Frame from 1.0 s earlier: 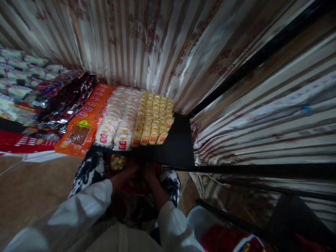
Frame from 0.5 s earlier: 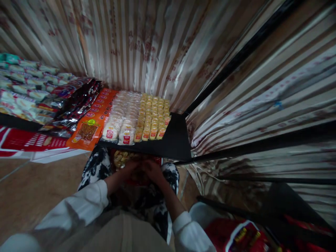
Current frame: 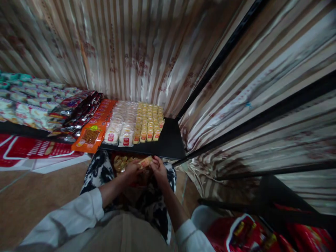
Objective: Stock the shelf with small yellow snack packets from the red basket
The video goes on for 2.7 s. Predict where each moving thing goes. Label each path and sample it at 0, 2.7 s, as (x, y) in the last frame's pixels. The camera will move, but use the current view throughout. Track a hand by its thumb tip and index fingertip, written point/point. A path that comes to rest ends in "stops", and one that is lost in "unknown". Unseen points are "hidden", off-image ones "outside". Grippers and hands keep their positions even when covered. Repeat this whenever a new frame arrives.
small yellow snack packet: (145, 162) (163, 132)
left hand: (143, 166)/(143, 162) (167, 137)/(164, 134)
right hand: (151, 163)/(153, 157) (164, 133)/(164, 130)

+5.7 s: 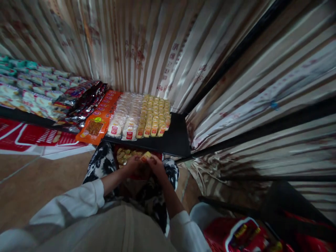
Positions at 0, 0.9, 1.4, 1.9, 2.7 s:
small yellow snack packet: (146, 156) (173, 135) (170, 127) stops
left hand: (144, 160)/(144, 161) (168, 144)/(169, 142) (174, 136)/(171, 131) (172, 136)/(169, 133) (171, 137)/(167, 132)
right hand: (147, 158)/(147, 158) (172, 139)/(174, 134) (169, 131)/(171, 128) stops

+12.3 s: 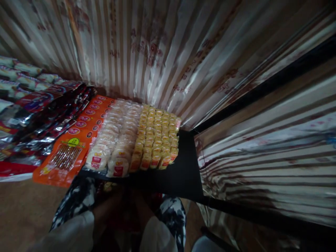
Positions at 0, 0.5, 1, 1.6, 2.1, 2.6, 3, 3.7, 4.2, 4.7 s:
small yellow snack packet: hidden hidden hidden (152, 207) (195, 169) (192, 133) (186, 129) (181, 128) stops

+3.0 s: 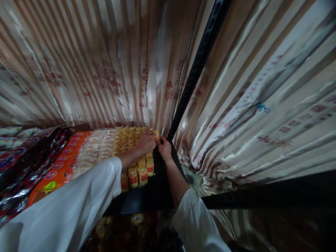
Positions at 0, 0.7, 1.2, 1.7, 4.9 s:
left hand: (154, 140)/(156, 139) (153, 141)/(155, 141) (153, 141)/(154, 141) (157, 153)/(162, 147) unknown
right hand: (157, 140)/(157, 137) (155, 141)/(155, 135) (154, 141)/(156, 136) (163, 147)/(162, 141) (125, 241)/(131, 220)

